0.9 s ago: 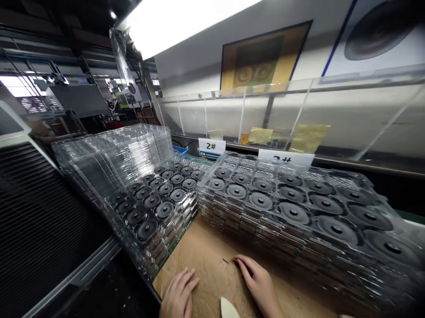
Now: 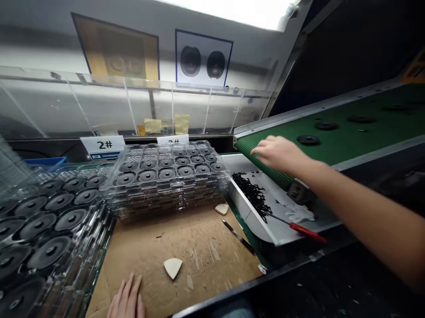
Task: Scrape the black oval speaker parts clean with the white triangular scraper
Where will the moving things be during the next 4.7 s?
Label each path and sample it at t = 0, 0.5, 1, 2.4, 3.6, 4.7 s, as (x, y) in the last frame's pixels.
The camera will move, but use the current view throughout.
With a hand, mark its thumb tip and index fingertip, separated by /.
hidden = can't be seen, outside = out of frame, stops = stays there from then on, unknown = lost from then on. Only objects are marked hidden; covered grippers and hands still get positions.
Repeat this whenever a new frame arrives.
white triangular scraper: (173, 268) (173, 268) (173, 268) (166, 258) hidden (152, 272)
black oval speaker part: (307, 140) (279, 136) (207, 285) (138, 298) hidden hidden
right hand: (251, 151)/(250, 152) (279, 126)/(278, 124) (211, 308)/(199, 255) (162, 262)/(156, 257) (171, 279)/(157, 286) (162, 268)/(152, 266)

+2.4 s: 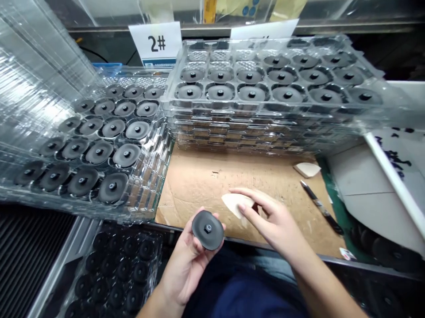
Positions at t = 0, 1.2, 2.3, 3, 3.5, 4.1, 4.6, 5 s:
white triangular scraper: (237, 204) hidden (231, 222) (243, 264) (274, 258) (279, 259) (254, 224) (236, 239)
black oval speaker part: (208, 230) hidden hidden (233, 238) (253, 243) (258, 239) (239, 226) (238, 222)
right hand: (234, 207)/(224, 199) (282, 261)/(251, 252) (250, 227)/(233, 216) (246, 249)/(227, 242) (281, 259)/(266, 256) (286, 259)/(270, 255) (257, 220)/(251, 217) (263, 249)/(243, 233)

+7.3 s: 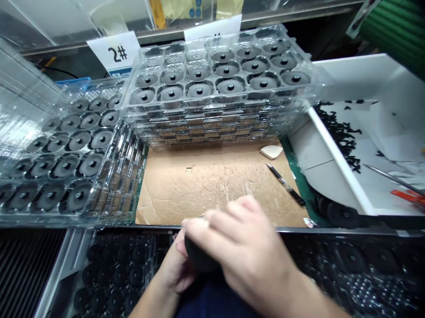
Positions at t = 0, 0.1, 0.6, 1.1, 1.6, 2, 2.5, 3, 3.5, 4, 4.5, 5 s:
white triangular scraper: (178, 236) (178, 235) (219, 214) (182, 215) (210, 228) (225, 221) (188, 238) (189, 228) (223, 212) (159, 243) (215, 213) (221, 215)
black oval speaker part: (199, 263) (200, 262) (192, 223) (191, 229) (180, 223) (185, 229) (192, 233) (195, 244) (183, 240) (187, 269) (183, 221) (179, 226)
right hand: (208, 227)/(189, 228) (206, 229)/(184, 231) (220, 212)/(212, 209) (195, 221)/(182, 215) (216, 222)/(205, 220) (228, 219)/(222, 214) (197, 240)/(183, 236) (210, 218)/(194, 223) (223, 214)/(216, 206) (184, 238)/(170, 238) (215, 211)/(208, 207) (220, 206)/(211, 207)

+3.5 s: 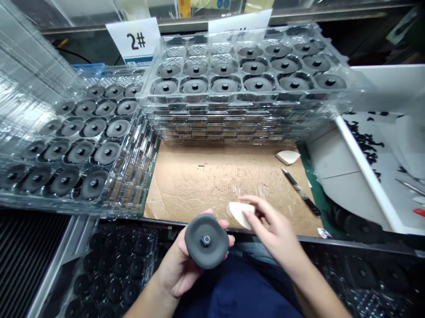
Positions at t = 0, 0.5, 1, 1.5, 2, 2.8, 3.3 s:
white triangular scraper: (242, 214) (186, 238) (231, 213) (242, 216) (224, 199) (219, 195) hidden
black oval speaker part: (207, 240) (210, 270) (204, 220) (201, 225) (204, 225) (198, 233) (193, 126)
left hand: (188, 242)/(209, 215) (205, 234)/(216, 228) (188, 227)/(197, 200) (194, 236)/(194, 202) (197, 242)/(178, 194) (184, 229)/(191, 240) (178, 134)/(188, 131)
right hand: (242, 215)/(233, 207) (217, 240)/(197, 237) (233, 212)/(224, 207) (243, 207)/(231, 207) (232, 207)/(223, 198) (222, 206)/(213, 210) (221, 147)/(218, 160)

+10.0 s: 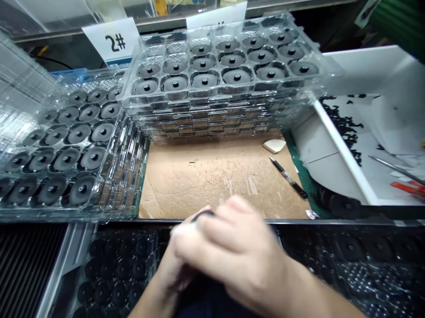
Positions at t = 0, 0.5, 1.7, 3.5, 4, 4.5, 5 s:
white triangular scraper: hidden (217, 188) (198, 223) (212, 215) (247, 252) (211, 255) (221, 219)
black oval speaker part: (194, 232) (192, 216) (197, 237) hidden (206, 220) (203, 228) (211, 230)
right hand: (210, 227)/(190, 232) (220, 194)/(206, 193) (222, 226)/(200, 230) (229, 234)/(206, 222) (248, 241)/(234, 234) (216, 247)/(196, 241) (242, 231)/(219, 223)

